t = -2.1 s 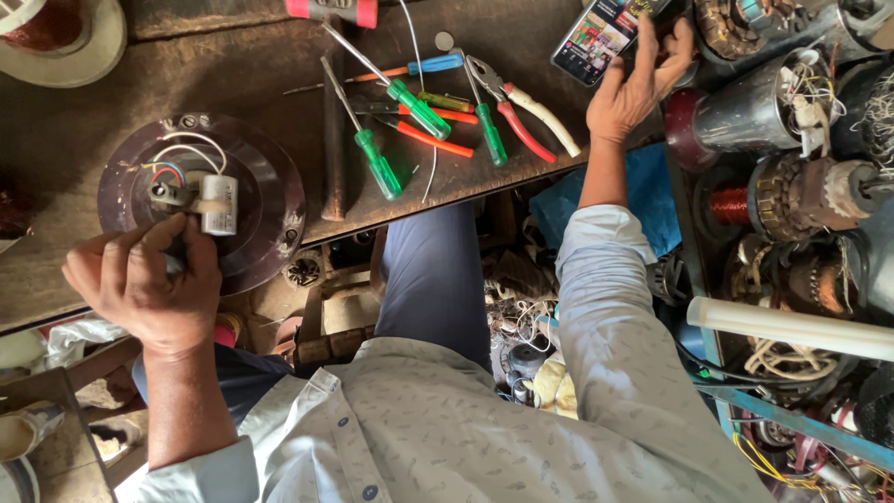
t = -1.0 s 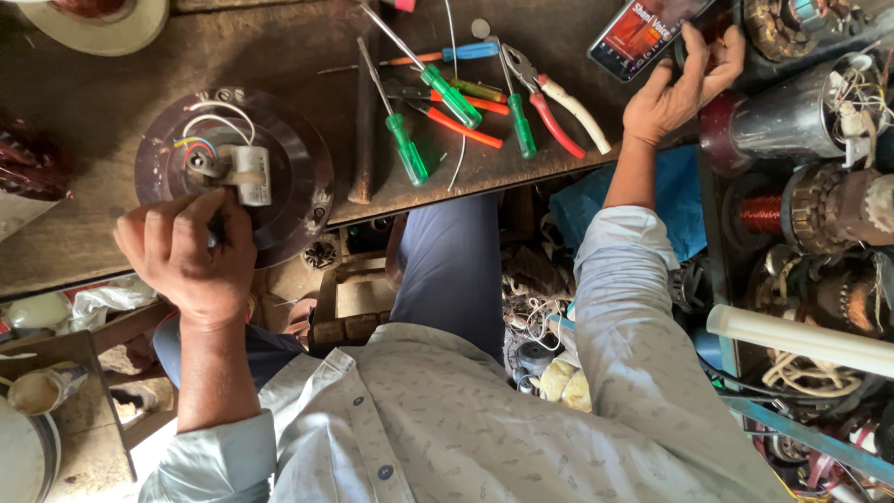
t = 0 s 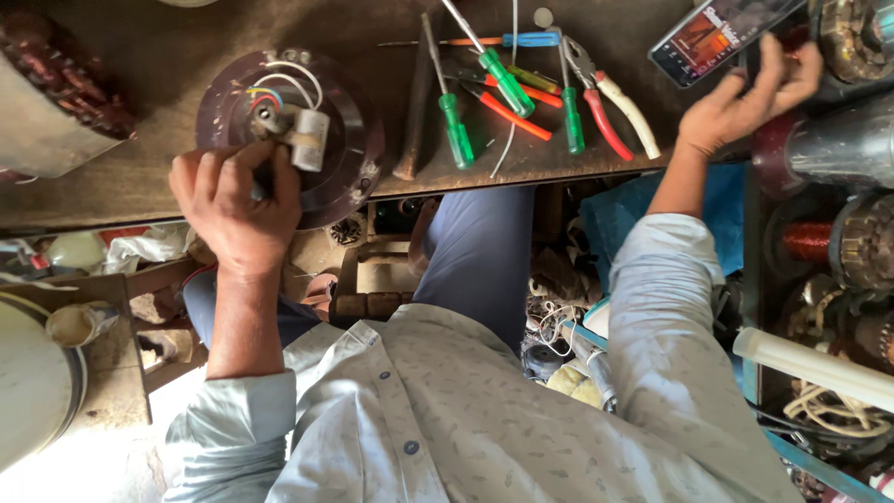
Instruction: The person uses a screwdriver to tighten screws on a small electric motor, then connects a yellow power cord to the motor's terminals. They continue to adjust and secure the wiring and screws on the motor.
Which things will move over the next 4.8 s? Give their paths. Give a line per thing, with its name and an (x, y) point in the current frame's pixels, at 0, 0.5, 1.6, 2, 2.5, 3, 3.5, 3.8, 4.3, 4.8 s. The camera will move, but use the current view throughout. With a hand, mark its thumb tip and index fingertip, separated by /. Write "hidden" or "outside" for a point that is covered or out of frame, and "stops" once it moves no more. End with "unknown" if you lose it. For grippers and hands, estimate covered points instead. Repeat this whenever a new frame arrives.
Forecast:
round maroon fan motor: (289, 140) (290, 136) (261, 152) (263, 152) (255, 148) (258, 127) (265, 115) (268, 115) (268, 115) (240, 133)
white capacitor with wires: (309, 140) (309, 140) (289, 114) (292, 115) (284, 110) (296, 83) (313, 67) (315, 68) (320, 62) (315, 114)
left hand: (275, 156)/(268, 154) (284, 151)/(269, 149) (286, 157)/(246, 120) (286, 156)/(252, 121) (281, 151)/(247, 121) (276, 133)/(242, 93) (290, 121)/(255, 79) (291, 120)/(258, 78) (295, 122)/(256, 77) (311, 172)/(282, 156)
right hand: (754, 60)/(787, 14) (417, 186)/(425, 150) (294, 139)/(296, 135) (297, 139)/(296, 135) (297, 133)/(295, 134) (312, 101)/(313, 106) (337, 89)/(341, 96) (334, 89)/(344, 97) (347, 83)/(351, 94) (353, 152)/(341, 145)

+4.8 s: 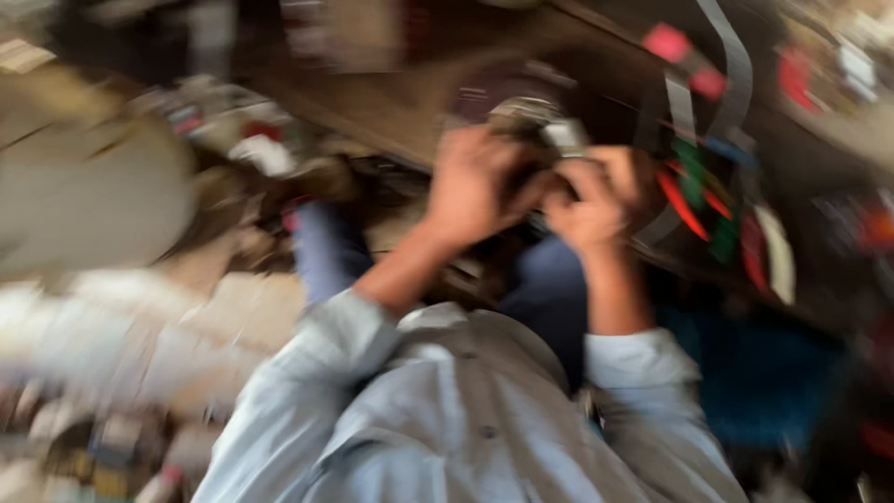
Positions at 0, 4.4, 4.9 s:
right hand: (560, 179)/(563, 170) (762, 128)/(693, 150) unknown

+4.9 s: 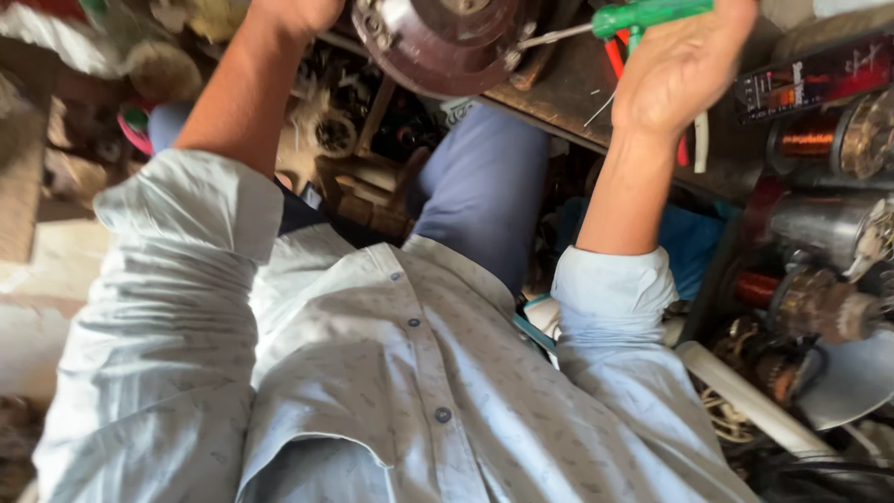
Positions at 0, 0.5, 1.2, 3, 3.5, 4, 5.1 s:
green-handled screwdriver: outside (642, 5) (635, 66) (588, 19) outside hidden (619, 8)

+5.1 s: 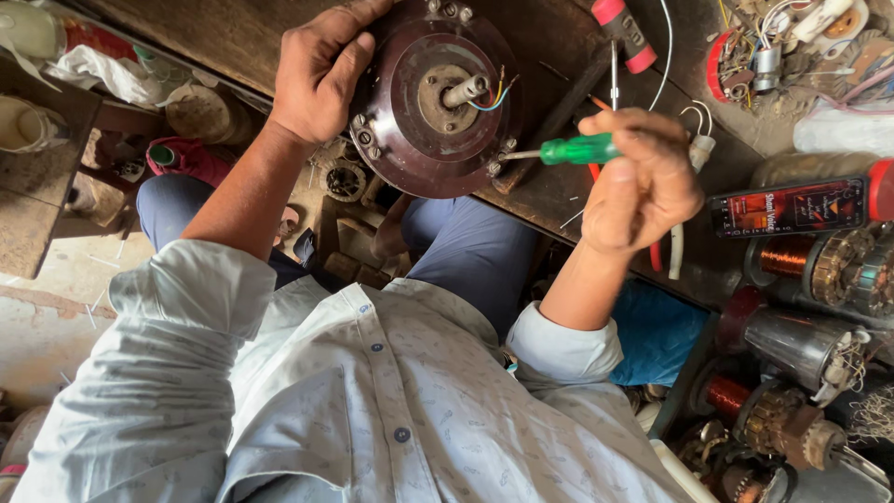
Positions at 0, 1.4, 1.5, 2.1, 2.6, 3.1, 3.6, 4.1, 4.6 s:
round maroon fan motor: (437, 101) (440, 100) (440, 100) (437, 99) (433, 101) (432, 103) (432, 105) (430, 106) (422, 110)
green-handled screwdriver: (556, 152) (565, 152) (573, 152) (592, 144) (562, 156) (542, 164) (547, 163) (548, 173) hidden
left hand: (365, 38)/(386, 1) (368, 38)/(388, 4) (368, 38)/(387, 5) (366, 39)/(383, 5) (361, 39)/(380, 7) (359, 39)/(380, 7) (360, 39)/(377, 13) (357, 42)/(372, 23) (351, 49)/(371, 18)
right hand: (604, 160)/(622, 127) (631, 164)/(649, 127) (646, 168)/(658, 124) (651, 138)/(671, 98) (507, 161)/(508, 148) (510, 161)/(513, 156) (508, 166)/(513, 154) (507, 166)/(511, 161) (497, 174)/(504, 173)

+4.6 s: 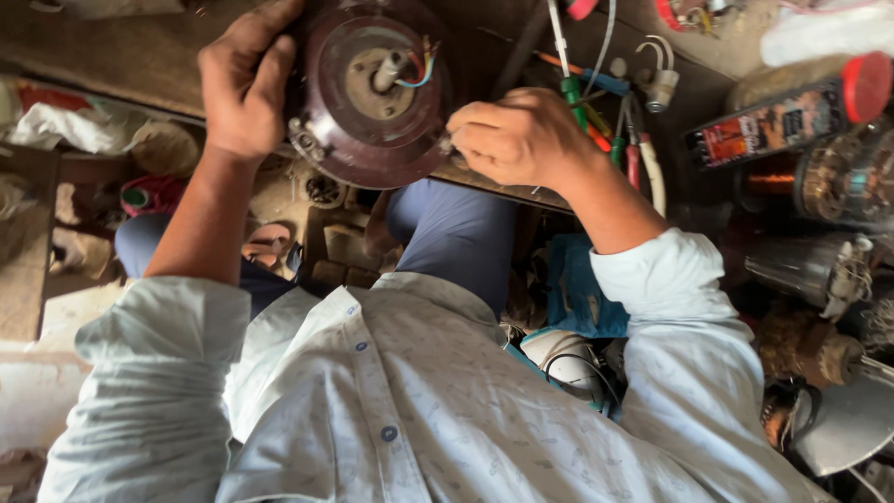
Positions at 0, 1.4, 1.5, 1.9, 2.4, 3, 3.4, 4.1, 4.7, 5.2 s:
round maroon fan motor: (370, 92) (380, 66) (383, 65) (376, 83) (376, 80) (376, 77) (382, 74) (383, 77) (401, 111) (396, 79)
green-handled screwdriver: hidden outside outside outside (680, 131) (547, 40) (541, 55) (535, 64) (549, 134) (549, 150)
left hand: (283, 43)/(296, 7) (334, 34)/outside (331, 36)/outside (295, 59)/(280, 33) unknown
right hand: (459, 143)/(465, 141) outside outside (668, 237)/(666, 216) outside/(789, 160) outside/(608, 9) (695, 0)/(602, 20) (668, 22)/(605, 60) (702, 113)/(620, 121) (701, 157)/(631, 173)

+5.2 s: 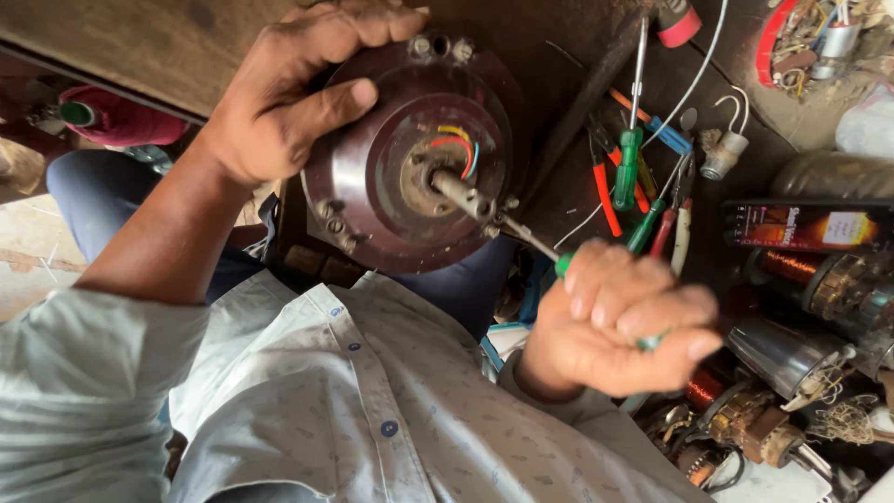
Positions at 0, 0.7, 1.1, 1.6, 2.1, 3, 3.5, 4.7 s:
round maroon fan motor: (412, 156) (423, 101) (409, 119) (399, 124) (405, 118) (394, 182) (392, 198) (406, 151)
green-handled screwdriver: (566, 265) (553, 227) (579, 254) (552, 299) (532, 284) (545, 302) (554, 240) (565, 186)
left hand: (371, 93)/(405, 29) (357, 76)/(402, 23) (363, 72)/(399, 23) (355, 99)/(391, 19) (341, 95)/(387, 65) (348, 141)/(375, 67) (358, 160)/(374, 73) (375, 109)/(386, 11)
right hand: (723, 351)/(644, 329) (604, 322)/(614, 324) (767, 317)/(669, 318) (700, 397)/(625, 380) (588, 380)/(598, 375) (615, 339)/(631, 297) (622, 249)/(644, 223) (641, 188)/(644, 160)

